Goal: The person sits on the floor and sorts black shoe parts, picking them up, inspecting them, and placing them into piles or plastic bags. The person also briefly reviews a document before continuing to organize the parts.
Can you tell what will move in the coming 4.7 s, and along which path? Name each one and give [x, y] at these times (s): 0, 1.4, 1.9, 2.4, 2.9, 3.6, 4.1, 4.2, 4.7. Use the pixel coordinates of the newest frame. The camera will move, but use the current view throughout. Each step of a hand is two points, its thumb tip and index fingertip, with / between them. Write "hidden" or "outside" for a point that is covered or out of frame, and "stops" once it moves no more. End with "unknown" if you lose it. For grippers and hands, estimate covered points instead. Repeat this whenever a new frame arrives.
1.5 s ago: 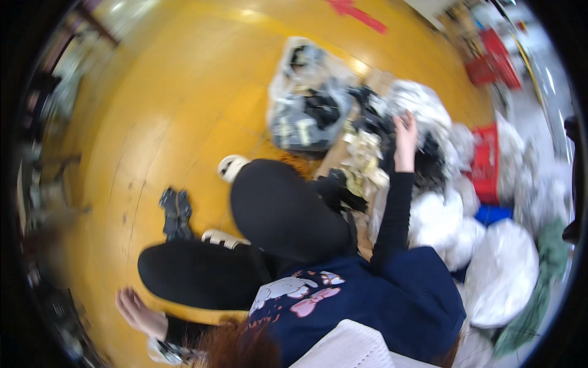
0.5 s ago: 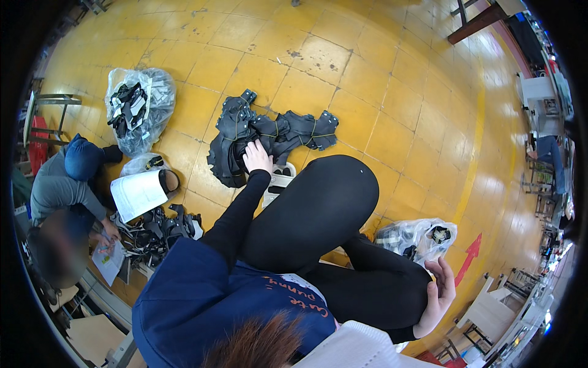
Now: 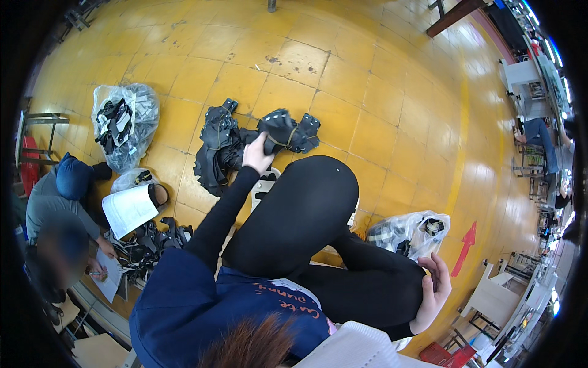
banded bundle of black shoe uppers: [278, 130] [480, 278] [382, 326] hidden hidden hidden hidden hidden hidden
thick bundle of black shoe uppers: [218, 143] hidden hidden hidden [220, 139] [217, 151] [215, 127] [215, 126] [219, 170]
left hand: [271, 154]/[268, 136] [400, 286]/[463, 236] [345, 150]/[367, 139] [240, 109]/[239, 100] [228, 163]/[198, 141] [224, 174]/[208, 167] [215, 147]/[200, 134] [212, 147]/[196, 136] [235, 187]/[212, 178]
right hand: [424, 276]/[433, 254] [449, 270]/[464, 240] [388, 327]/[386, 341] [393, 314]/[403, 322] [431, 306]/[435, 275] [431, 304]/[435, 277] [433, 299]/[431, 273] stops

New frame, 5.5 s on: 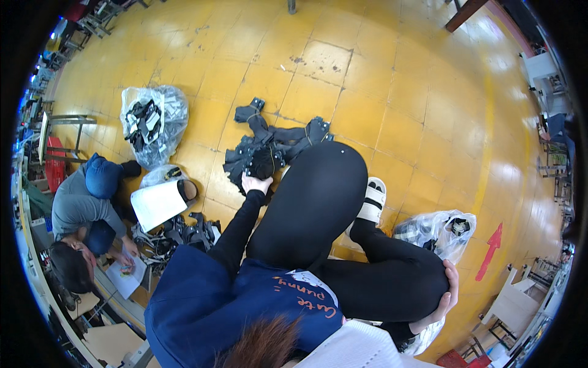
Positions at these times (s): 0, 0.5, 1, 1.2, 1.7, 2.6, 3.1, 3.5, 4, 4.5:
thick bundle of black shoe uppers: [254, 161] [240, 164] [220, 153] [264, 101] [497, 349] hidden hidden hidden hidden hidden
stack of black shoe uppers: [256, 123] [256, 123] [256, 123] [256, 123] [256, 123] [256, 123] [256, 123] [246, 121] [253, 158] [251, 156]
left hand: [267, 177]/[251, 166] [230, 170]/[238, 163] [195, 135]/[219, 114] [182, 58]/[237, 25] [462, 301]/[520, 224] [282, 119]/[284, 109] [256, 154]/[242, 150] [249, 121]/[247, 123] [269, 188]/[258, 165] [251, 174]/[243, 156]
right hand: [450, 294]/[448, 269] [445, 270]/[457, 248] [445, 265]/[455, 236] [432, 261]/[480, 192] [473, 309]/[505, 275] [435, 318]/[446, 332] [443, 303]/[440, 278] [435, 320]/[439, 304] [439, 322]/[447, 303] [430, 321]/[450, 310]

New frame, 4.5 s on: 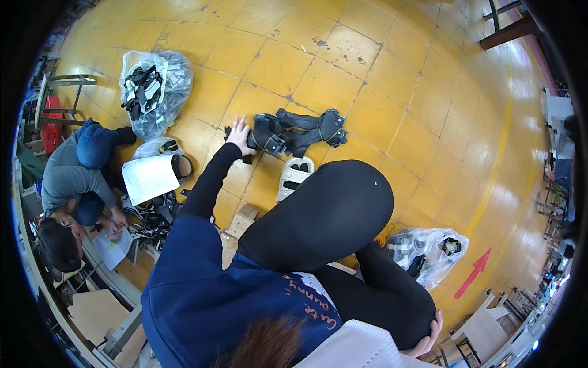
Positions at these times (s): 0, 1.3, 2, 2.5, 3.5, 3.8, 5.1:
stack of black shoe uppers: [261, 136] [480, 327] [379, 342] hidden hidden hidden hidden
small bundle of black shoe uppers: [316, 129] [316, 129] [316, 129] [311, 122] [347, 96] [497, 192] hidden
left hand: [255, 152]/[249, 130] [433, 289]/[474, 285] [378, 166]/[399, 162] [297, 131]/[292, 105] [346, 114]/[340, 90] [437, 208]/[490, 165] [291, 156]/[296, 140]
right hand: [419, 341]/[439, 334] [473, 304]/[493, 287] [371, 345]/[365, 363] [419, 334]/[431, 313] [423, 331]/[429, 310] [444, 278]/[478, 249] [413, 318]/[426, 325]

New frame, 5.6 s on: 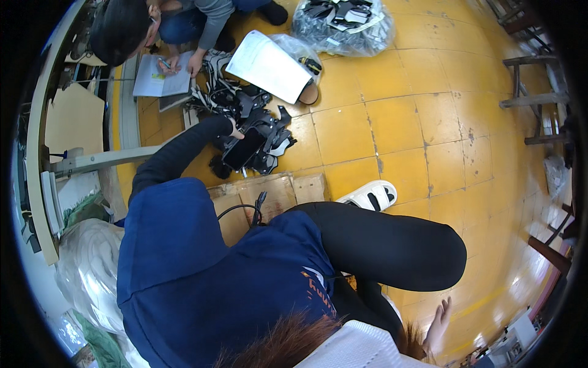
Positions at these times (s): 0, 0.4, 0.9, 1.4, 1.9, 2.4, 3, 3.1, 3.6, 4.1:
black smartphone: [243, 148] [247, 145] [282, 152] [310, 154] stops
banded bundle of black shoe straps: [266, 127] [266, 127] [266, 127] [266, 127] [262, 129] [373, 170] [417, 151] stops
bundle of black and white straps: hidden hidden [243, 143] [243, 143] [243, 143] [243, 143] [243, 143] [251, 139] [339, 135] [412, 202]
left hand: [245, 138]/[235, 128] [253, 156]/[243, 132] [283, 154]/[279, 140] [300, 150]/[306, 138] [255, 140]/[240, 127] [341, 175]/[344, 161] [245, 161]/[231, 141] [247, 158]/[232, 143] [331, 159]/[329, 142] [273, 159]/[261, 143]
right hand: [440, 310]/[448, 299] [419, 306]/[425, 295] [418, 307]/[423, 296] stops

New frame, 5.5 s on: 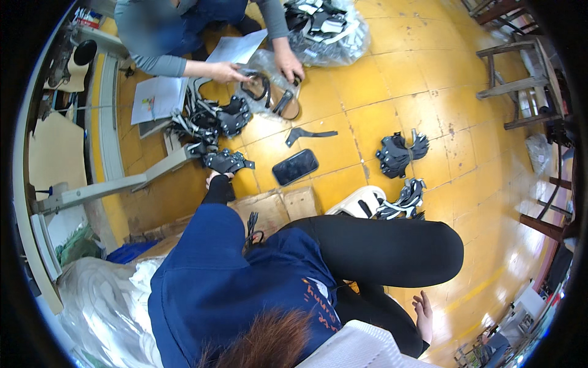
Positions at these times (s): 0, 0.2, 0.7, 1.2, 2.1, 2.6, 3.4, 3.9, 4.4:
bundle of black tabbed straps: [226, 165] [244, 145] [411, 189] [414, 199] [414, 199] hidden hidden hidden hidden
large bundle of black and grey straps: [198, 122] [198, 122] [198, 122] [196, 125] [381, 169] [426, 183] stops
single black shoe strap: [306, 133] [306, 133] [306, 133] [306, 133] [306, 133] [310, 134] [382, 167] [364, 169] hidden
left hand: [233, 173]/[218, 171] [253, 155]/[237, 150] [378, 192]/[381, 182] [216, 141]/[207, 129] [387, 199]/[391, 188] [312, 148]/[305, 138] [381, 172]/[382, 167] [355, 154]/[356, 152] [237, 124]/[228, 113]
right hand: [419, 303]/[423, 291] [419, 304]/[423, 292] [420, 305]/[423, 293] [415, 321]/[409, 299] [411, 316]/[411, 295] [411, 317]/[411, 296] [410, 294]/[409, 276] [408, 304]/[407, 285] [409, 305]/[410, 286]

